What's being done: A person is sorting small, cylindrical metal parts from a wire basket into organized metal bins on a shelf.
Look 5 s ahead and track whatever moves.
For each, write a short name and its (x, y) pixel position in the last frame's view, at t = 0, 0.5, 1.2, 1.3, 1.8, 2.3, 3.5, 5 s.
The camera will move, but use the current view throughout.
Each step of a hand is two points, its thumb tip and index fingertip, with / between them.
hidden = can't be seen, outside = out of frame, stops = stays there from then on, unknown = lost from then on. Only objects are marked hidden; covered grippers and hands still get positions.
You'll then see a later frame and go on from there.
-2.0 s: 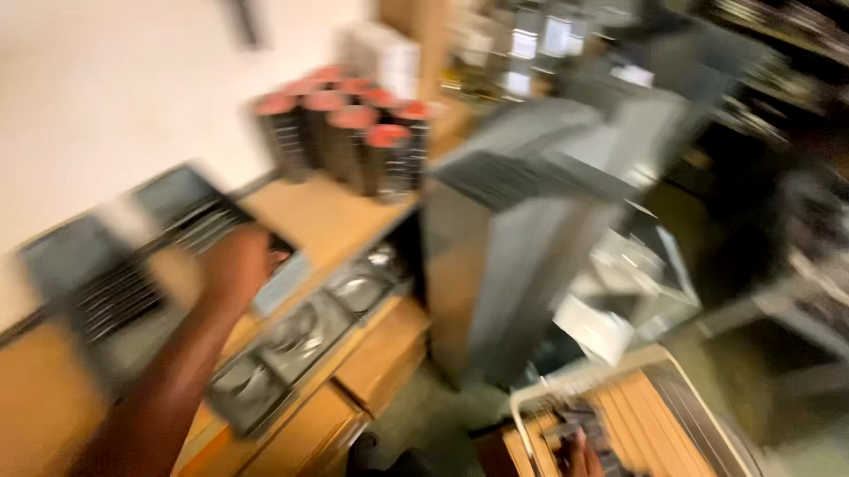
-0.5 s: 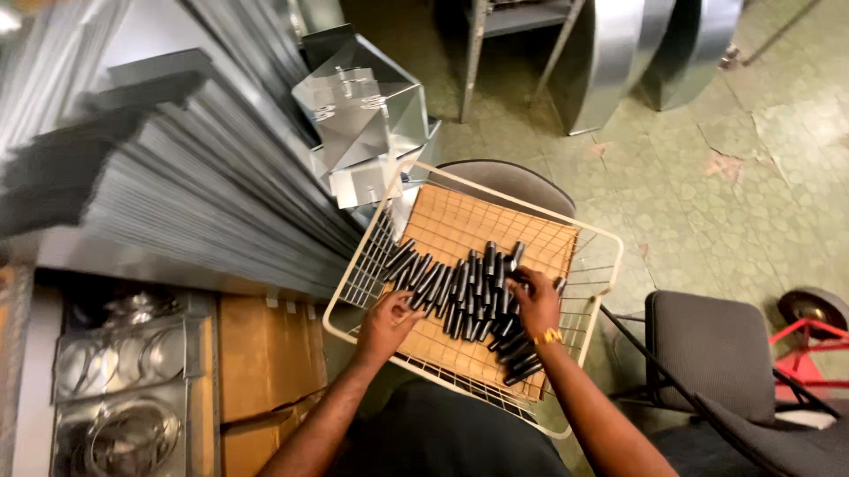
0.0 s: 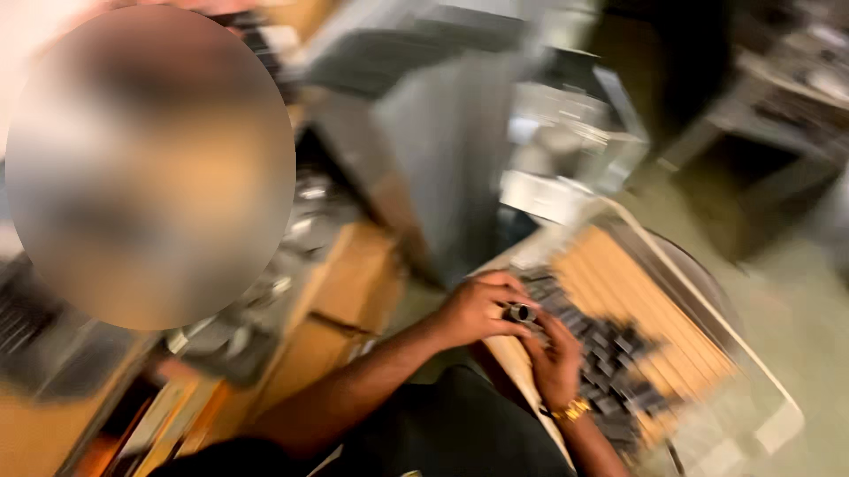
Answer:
black metal pipe nipple: (517, 313) (128, 220) hidden hidden hidden hidden hidden hidden
black metal pipe nipple: hidden hidden hidden hidden hidden hidden (443, 257) (154, 210)
left hand: (529, 334)/(537, 304) (142, 219)/(111, 196) (155, 231)/(153, 224) (163, 225)/(163, 212) (317, 225)/(312, 213) (488, 276)/(489, 253) (464, 276)/(467, 254) (158, 219)/(155, 220)
right hand: (520, 331)/(530, 312) (440, 317)/(445, 282) (542, 306)/(545, 323) (572, 323)/(573, 351) (670, 390)/(676, 398) (673, 397)/(688, 407) (494, 290)/(492, 294) (375, 246)/(378, 253)

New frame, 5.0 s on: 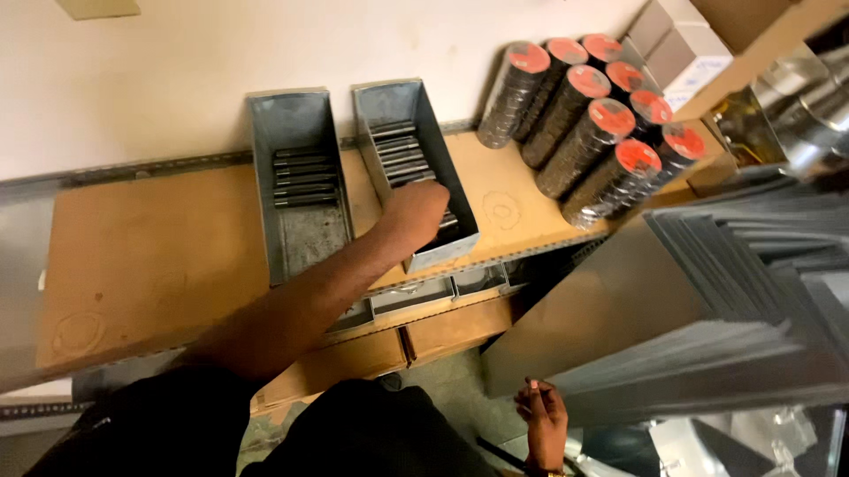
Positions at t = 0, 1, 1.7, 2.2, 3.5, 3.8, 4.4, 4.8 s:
black metal pipe nipple: (443, 220) hidden (415, 228) stops
thin black metal pipe nipple: hidden hidden outside outside (311, 190) hidden hidden hidden
left hand: (428, 216)/(433, 223) outside outside outside (285, 206)/(285, 214) (289, 195)/(285, 200) (419, 267)/(410, 257) (453, 354)/(452, 335)
right hand: (535, 384)/(528, 389) outside outside outside (548, 433)/(616, 403) (589, 452)/(596, 451) outside outside

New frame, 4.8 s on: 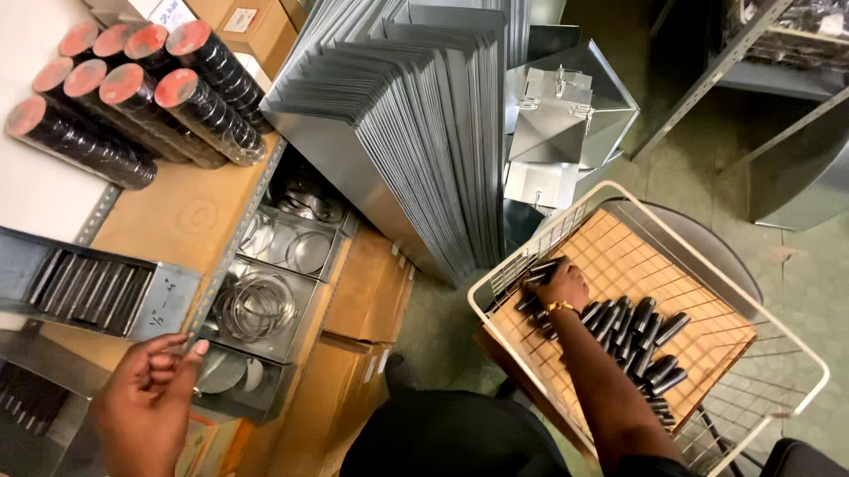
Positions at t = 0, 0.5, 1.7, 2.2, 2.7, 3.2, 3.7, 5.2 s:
thin black metal pipe nipple: (541, 274) (511, 308) (38, 389) (77, 377) hidden hidden hidden hidden
left hand: (198, 347)/(185, 337) (389, 337)/(385, 308) (34, 419)/(30, 431) (54, 389)/(68, 386) (59, 373)/(58, 385) (299, 296)/(279, 284) (350, 332)/(329, 313) (327, 338)/(308, 312)
right hand: (524, 288)/(566, 264) (479, 350)/(550, 267) (394, 291)/(396, 236) (406, 267)/(418, 273) (525, 289)/(531, 309) (526, 281)/(560, 265) (513, 282)/(548, 256) (560, 285)/(572, 285)

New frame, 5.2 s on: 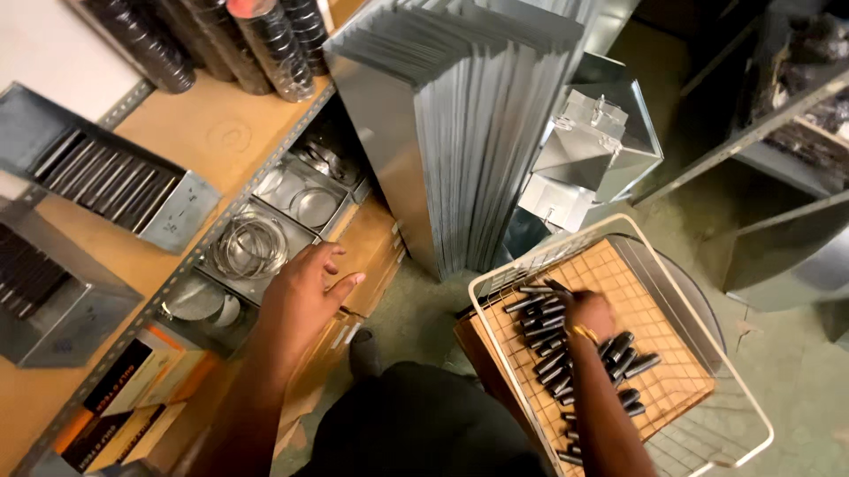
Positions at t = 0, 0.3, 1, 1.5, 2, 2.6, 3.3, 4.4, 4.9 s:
thin black metal pipe nipple: (561, 291) (534, 254) (23, 272) outside outside outside outside stops
left hand: (354, 282)/(343, 253) (338, 259)/(323, 226) (109, 280)/(128, 237) outside (69, 291)/(32, 286) (44, 288)/(50, 281) (18, 279)/(39, 278) (530, 326)/(535, 312) (526, 333)/(530, 320)
right hand: (560, 298)/(570, 300) (548, 272)/(553, 269) (209, 267)/(202, 253) (256, 247)/(251, 235) (304, 229)/(298, 226) (326, 224)/(320, 225) (371, 239)/(363, 237) (563, 386)/(574, 375) (600, 370)/(603, 388)

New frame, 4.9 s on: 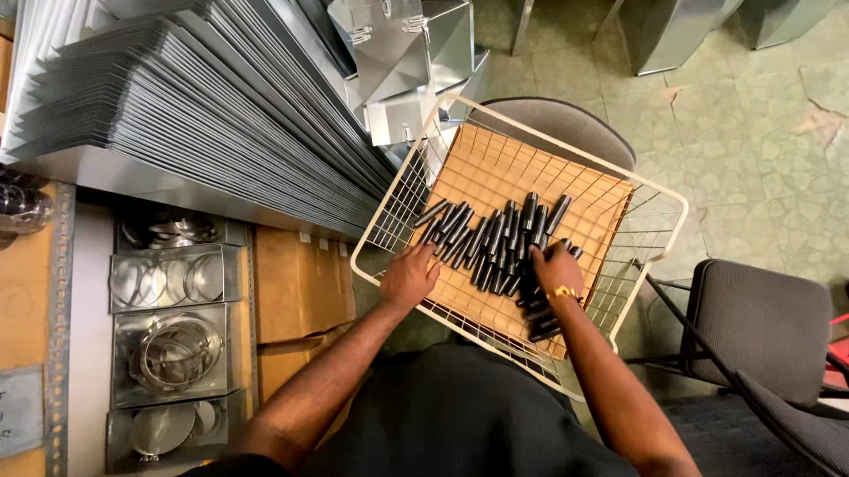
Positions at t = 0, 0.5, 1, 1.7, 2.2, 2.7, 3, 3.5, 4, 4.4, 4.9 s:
black metal pipe nipple: (537, 225) (537, 225) (542, 232) (353, 262) outside outside outside outside outside hidden hidden
left hand: (439, 266)/(436, 251) (439, 267)/(436, 253) (439, 264)/(435, 250) (360, 268)/(362, 252) (18, 405)/outside outside outside outside outside outside (125, 346)/(105, 325)
right hand: (525, 248)/(540, 260) (523, 236)/(548, 236) (532, 243)/(552, 252) (371, 285)/(386, 286) (296, 301)/(311, 302) (211, 331)/(211, 325) (132, 347)/(133, 349) (73, 363)/(82, 353) (152, 334)/(150, 325) (233, 309)/(227, 305) (384, 277)/(386, 272)

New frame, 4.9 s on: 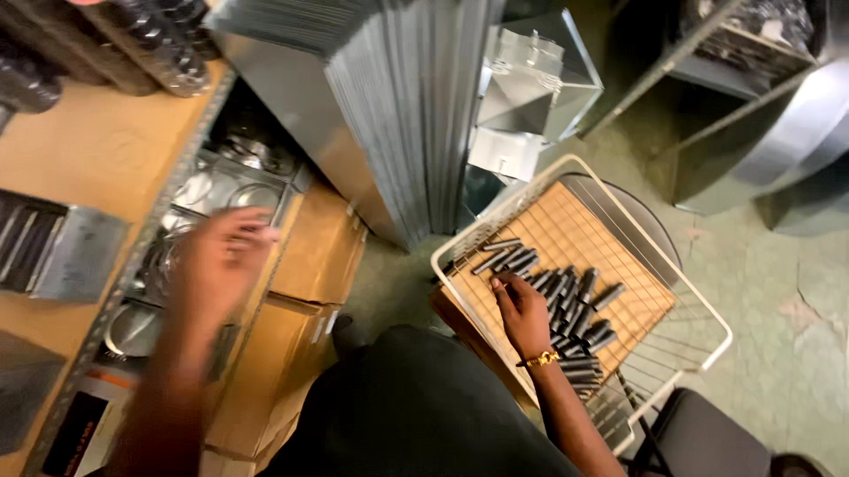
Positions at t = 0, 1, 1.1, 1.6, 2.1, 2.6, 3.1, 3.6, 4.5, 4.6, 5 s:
thin black metal pipe nipple: hidden (521, 260) (530, 252) (434, 293) (239, 295) outside outside hidden hidden hidden hidden
left hand: (276, 242)/(268, 215) (424, 288)/(421, 255) (420, 289)/(416, 257) (434, 308)/(443, 276) (262, 310)/(251, 275) outside outside outside (483, 277)/(478, 269) (490, 266)/(484, 255) (493, 246)/(486, 239)
right hand: (493, 284)/(491, 280) (503, 270)/(541, 240) (507, 261)/(553, 236) (444, 301)/(449, 255) (398, 265)/(386, 231) (315, 256)/(305, 229) (280, 235)/(276, 220) (314, 252)/(310, 230) (538, 360)/(560, 348) (553, 363)/(576, 352) (569, 365)/(596, 346)

